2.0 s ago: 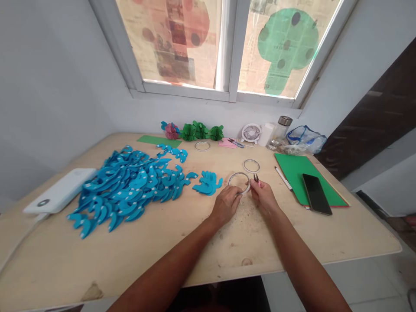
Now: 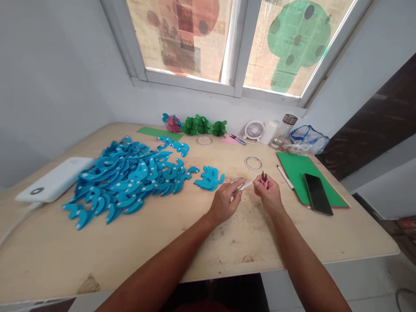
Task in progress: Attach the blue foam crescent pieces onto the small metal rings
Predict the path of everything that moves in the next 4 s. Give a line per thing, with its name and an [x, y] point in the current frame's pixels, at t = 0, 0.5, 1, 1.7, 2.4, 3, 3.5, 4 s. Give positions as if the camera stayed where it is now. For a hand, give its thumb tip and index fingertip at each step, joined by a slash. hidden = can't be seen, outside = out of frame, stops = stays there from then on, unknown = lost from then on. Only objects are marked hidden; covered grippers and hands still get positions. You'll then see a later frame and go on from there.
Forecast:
pink thread snips: [265, 180] [259, 182] [254, 182] [258, 185] [255, 187] stops
right hand: [254, 182]/[258, 186] [260, 176]/[253, 182] [255, 177]/[249, 186] [258, 177]/[252, 183] [255, 178]/[246, 184] stops

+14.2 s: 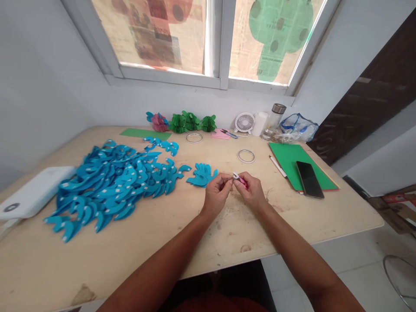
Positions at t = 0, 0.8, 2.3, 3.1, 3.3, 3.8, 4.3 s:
pink thread snips: [241, 180] [243, 178] [241, 182] [234, 188] stops
left hand: [234, 181]/[234, 181] [233, 181]/[234, 179] [225, 179]/[226, 178] [224, 183]/[226, 186] [221, 181]/[223, 183] [225, 180]/[223, 174] [222, 180]/[220, 173]
right hand: [235, 183]/[235, 183] [237, 181]/[239, 182] [235, 184]/[237, 183] [228, 190]/[233, 190] stops

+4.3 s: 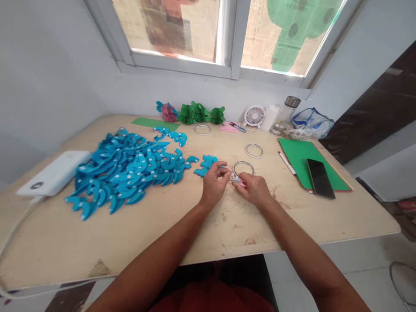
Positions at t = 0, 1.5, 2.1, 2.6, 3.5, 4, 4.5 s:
pink thread snips: [239, 182] [246, 176] hidden hidden hidden hidden hidden
left hand: [230, 173]/[228, 166] [232, 175]/[228, 166] [232, 175]/[229, 166] [235, 177]/[232, 166] [235, 178]/[234, 167] stops
right hand: [235, 184]/[240, 184] [246, 177]/[249, 179] [247, 175]/[245, 173] [239, 178]/[237, 168] stops

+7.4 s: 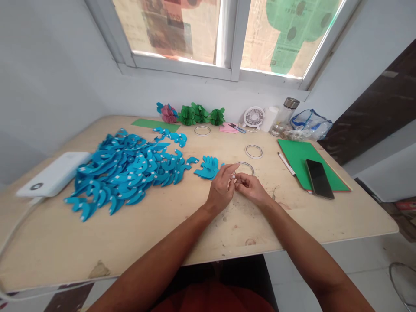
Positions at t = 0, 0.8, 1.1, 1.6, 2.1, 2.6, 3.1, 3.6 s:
small white tape strip: [234, 178] [234, 176] [234, 177] [233, 177] [237, 179] [236, 181] [243, 174] [242, 174]
left hand: [230, 181]/[239, 165] [231, 178]/[235, 163] [229, 178]/[235, 162] [228, 178]/[232, 162] [230, 178]/[230, 161] [228, 177]/[227, 160] [213, 173]/[217, 153] [215, 177]/[224, 158]
right hand: [235, 186]/[231, 182] [235, 187]/[231, 182] [235, 187]/[231, 184] [235, 186]/[230, 181] [236, 180]/[235, 179] [236, 182]/[238, 183] [242, 175]/[242, 172] [241, 176]/[240, 173]

